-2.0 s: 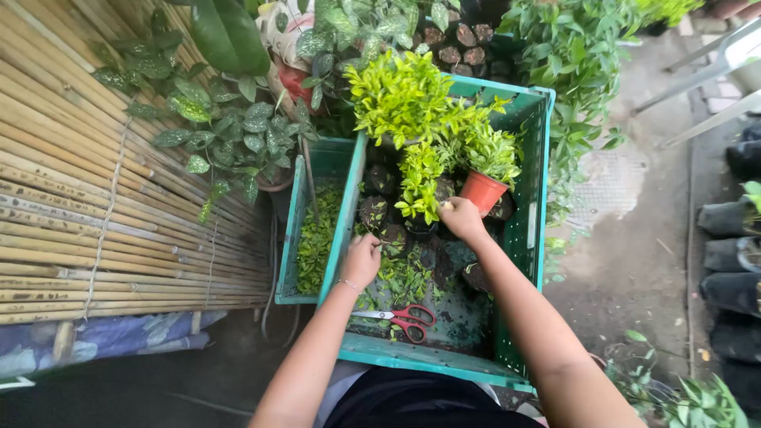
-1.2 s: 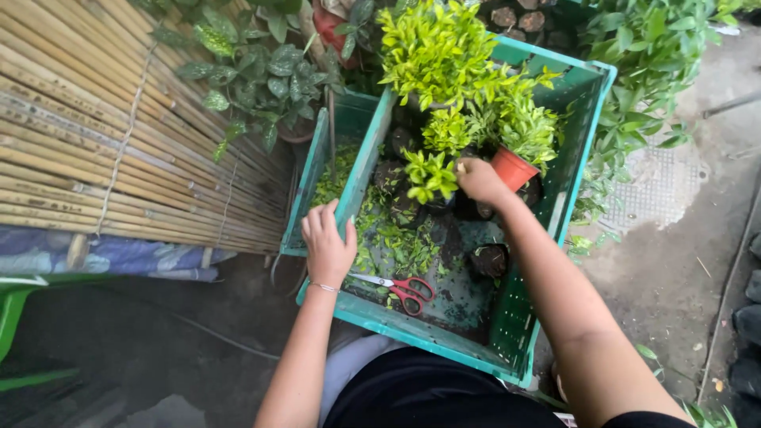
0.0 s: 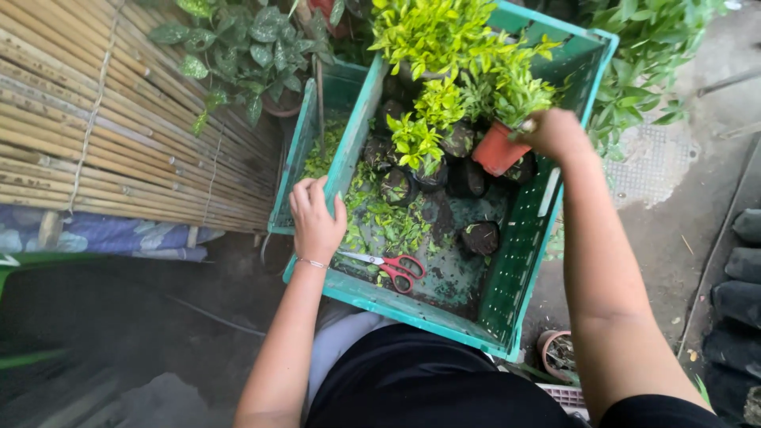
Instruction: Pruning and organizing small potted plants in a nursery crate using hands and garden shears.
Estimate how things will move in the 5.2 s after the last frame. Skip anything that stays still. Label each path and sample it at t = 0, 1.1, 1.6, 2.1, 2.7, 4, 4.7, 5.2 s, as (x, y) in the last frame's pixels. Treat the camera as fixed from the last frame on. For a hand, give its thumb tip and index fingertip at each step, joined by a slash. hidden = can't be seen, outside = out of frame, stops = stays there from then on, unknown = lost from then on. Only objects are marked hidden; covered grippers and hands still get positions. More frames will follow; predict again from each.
small red plastic pot: (499, 149) (429, 226) (439, 258) (429, 273) stops
bunch of green leafy cuttings: (521, 102) (456, 211) (434, 213) (441, 219) (407, 269) (375, 228) (414, 199) (445, 240)
small wooden-handled knife: (526, 126) (439, 240) (442, 284) (477, 259) (457, 220) (415, 226) (537, 229) (515, 247)
left hand: (338, 198)/(323, 177) (338, 203)/(324, 183) (405, 219)/(400, 218) (425, 213)/(419, 213) (406, 244)/(409, 228) (373, 201)/(373, 210) (424, 198)/(412, 197) (435, 203)/(431, 191)
right hand: (517, 137)/(530, 125) (446, 248)/(436, 238) (455, 289)/(446, 285) (469, 264)/(459, 250) (419, 231)/(418, 223) (398, 220)/(396, 206) (556, 232)/(560, 207) (466, 221)/(478, 225)

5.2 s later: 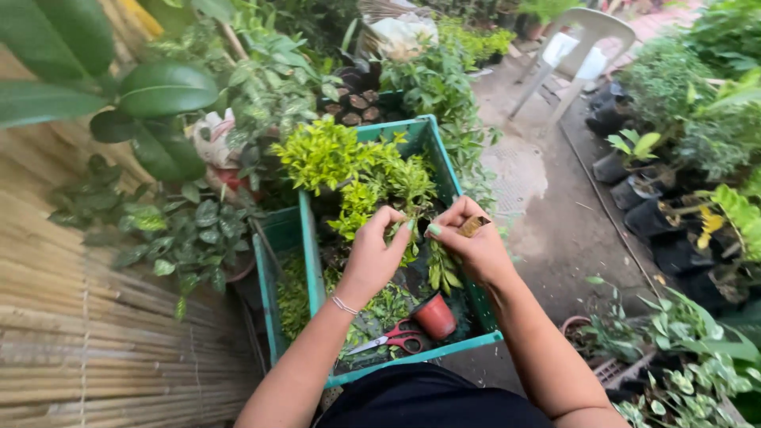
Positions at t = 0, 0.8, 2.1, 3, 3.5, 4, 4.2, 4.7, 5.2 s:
bunch of green leafy cuttings: (430, 252) (352, 253) (327, 273) (281, 312) (274, 305) (281, 295) (279, 293) (267, 294) (278, 292)
small wooden-handled knife: (472, 225) (425, 202) (360, 242) (287, 276) (304, 259) (300, 274) (297, 261) (304, 260) (298, 271)
left hand: (409, 226)/(402, 223) (348, 249)/(352, 253) (336, 282)/(338, 270) (287, 317)/(295, 320) (281, 315)/(287, 317) (290, 303)/(292, 301) (286, 304)/(290, 304) (269, 302)/(274, 303) (280, 302)/(283, 305)
right hand: (434, 229)/(443, 228) (415, 194)/(412, 184) (331, 249)/(324, 248) (265, 296)/(277, 301) (304, 278)/(301, 258) (278, 289)/(286, 289) (274, 269)/(274, 269) (281, 277)/(277, 268) (277, 282)/(279, 284)

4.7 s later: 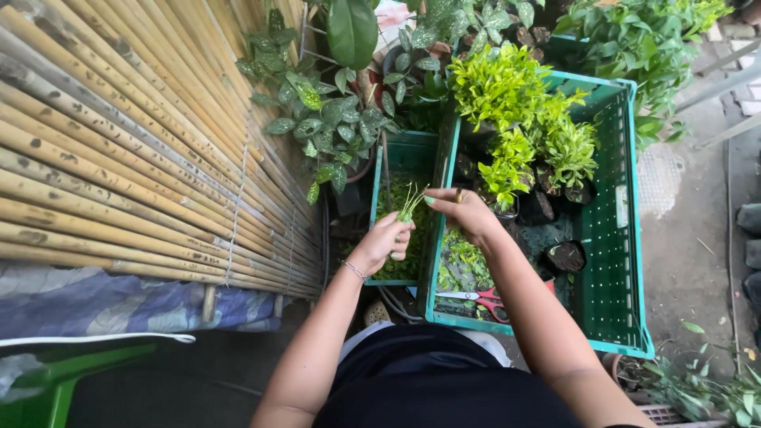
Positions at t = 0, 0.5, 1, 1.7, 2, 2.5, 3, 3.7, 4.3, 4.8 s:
bunch of green leafy cuttings: (405, 214) (413, 216) (407, 207) (410, 219) (410, 219) (416, 218) (415, 213) (415, 210) (417, 220) (437, 240)
small wooden-handled knife: (459, 197) (443, 205) (450, 205) (462, 205) (467, 205) (459, 209) (457, 210) (463, 209) (464, 204) (472, 210)
left hand: (407, 223)/(410, 227) (414, 227)/(416, 231) (408, 219)/(409, 224) (410, 229)/(410, 233) (411, 227)/(411, 231) (418, 223)/(419, 223) (421, 218)/(421, 217) (422, 213)/(416, 208) (415, 215)/(424, 222) (438, 222)/(435, 212)
right hand: (431, 204)/(425, 193) (418, 206)/(419, 210) (426, 183)/(426, 184) (433, 207)/(434, 207) (437, 206)/(434, 204) (433, 210)/(436, 211) (443, 207)/(436, 209) (439, 203)/(445, 201) (433, 205)/(421, 196) (442, 211)/(436, 214)

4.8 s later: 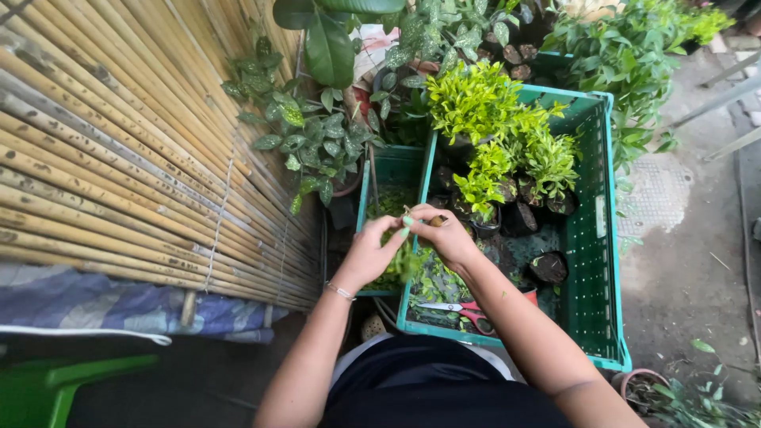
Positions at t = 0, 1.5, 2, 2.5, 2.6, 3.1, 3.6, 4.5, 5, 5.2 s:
small wooden-handled knife: (436, 221) (429, 240) hidden hidden hidden hidden hidden (433, 214) (441, 201) (447, 224)
left hand: (404, 232)/(402, 223) (402, 230)/(410, 239) (409, 245)/(413, 255) (405, 242)/(402, 250) (406, 242)/(403, 249) (410, 242)/(406, 250) (406, 241)/(401, 245) (406, 245)/(401, 251) (400, 245)/(405, 250) (407, 239)/(414, 245)
right hand: (408, 222)/(403, 225) (426, 224)/(419, 235) (421, 209)/(418, 215) (422, 230)/(423, 235) (420, 233)/(421, 238) (415, 214)/(416, 220) (419, 230)/(420, 237) (414, 227)/(410, 221) (422, 209)/(420, 213) (424, 236)/(415, 233)

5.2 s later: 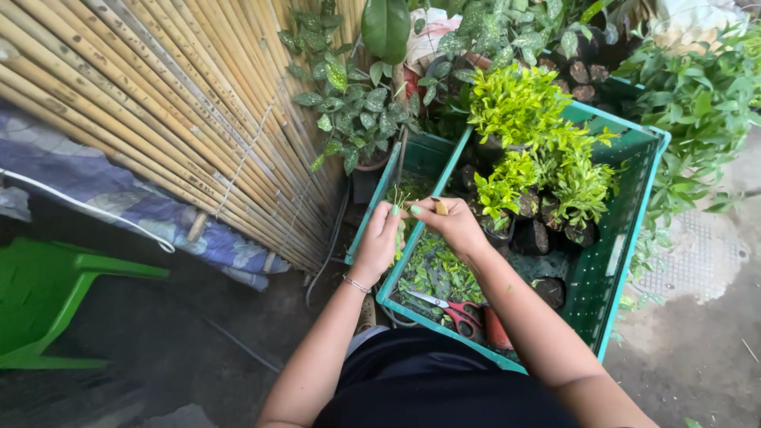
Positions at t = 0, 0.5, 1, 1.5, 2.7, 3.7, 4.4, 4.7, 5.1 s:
bunch of green leafy cuttings: (398, 224) (422, 238) (419, 220) (415, 219) (386, 208) (390, 251) (408, 237) (417, 243) (392, 245)
small wooden-handled knife: (440, 207) (459, 200) (450, 217) (429, 219) (392, 206) (434, 211) (440, 206) (445, 215) (430, 275)
left hand: (397, 211)/(403, 218) (427, 222)/(429, 229) (420, 216)/(423, 225) (415, 214)/(419, 221) (382, 208)/(384, 213) (403, 224)/(396, 238) (409, 214)/(419, 222) (423, 235)/(426, 241) (400, 236)/(402, 238)
right hand: (414, 212)/(407, 208) (435, 203)/(434, 205) (456, 202)/(439, 213) (431, 207)/(427, 216) (394, 190)/(394, 201) (420, 219)/(412, 213) (419, 212)/(416, 210) (431, 226)/(431, 221) (424, 284)/(431, 279)

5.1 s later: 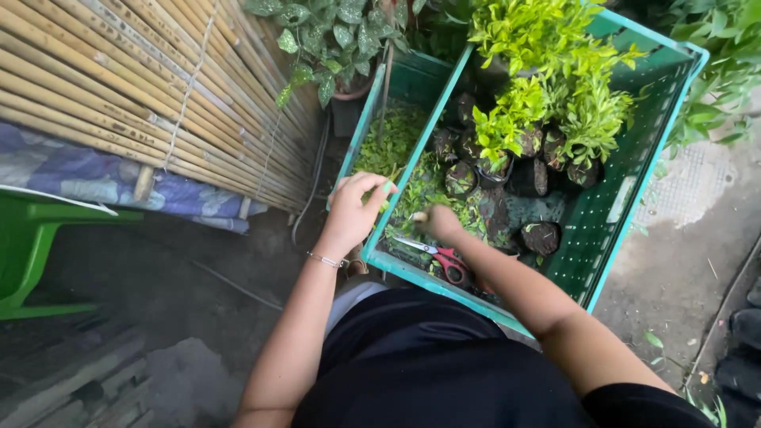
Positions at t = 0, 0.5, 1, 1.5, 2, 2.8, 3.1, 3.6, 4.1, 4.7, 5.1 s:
bunch of green leafy cuttings: (378, 196) (392, 192) (429, 181) (413, 178) (397, 176) (372, 163) (369, 162) stops
small wooden-handled knife: (420, 216) (430, 219) (474, 162) (465, 149) (418, 168) (405, 131) (389, 162) (385, 157) (383, 154) (405, 122) (383, 159)
left hand: (387, 187)/(390, 188) (394, 185)/(399, 184) (433, 176)/(435, 181) (416, 165)/(428, 162) (400, 165)/(410, 165) (371, 161)/(382, 158) (368, 155)/(378, 155) (368, 154)/(376, 158) (360, 156)/(367, 156) (362, 159)/(364, 159) (365, 156)/(371, 157)
right hand: (414, 226)/(422, 221) (430, 232)/(432, 227) (459, 179)/(456, 170) (467, 161)/(445, 156) (425, 178)/(417, 191) (414, 131)/(405, 150) (396, 161)/(389, 176) (392, 151)/(386, 170) (394, 151)/(387, 172) (411, 120)/(403, 139) (393, 160)/(386, 177)

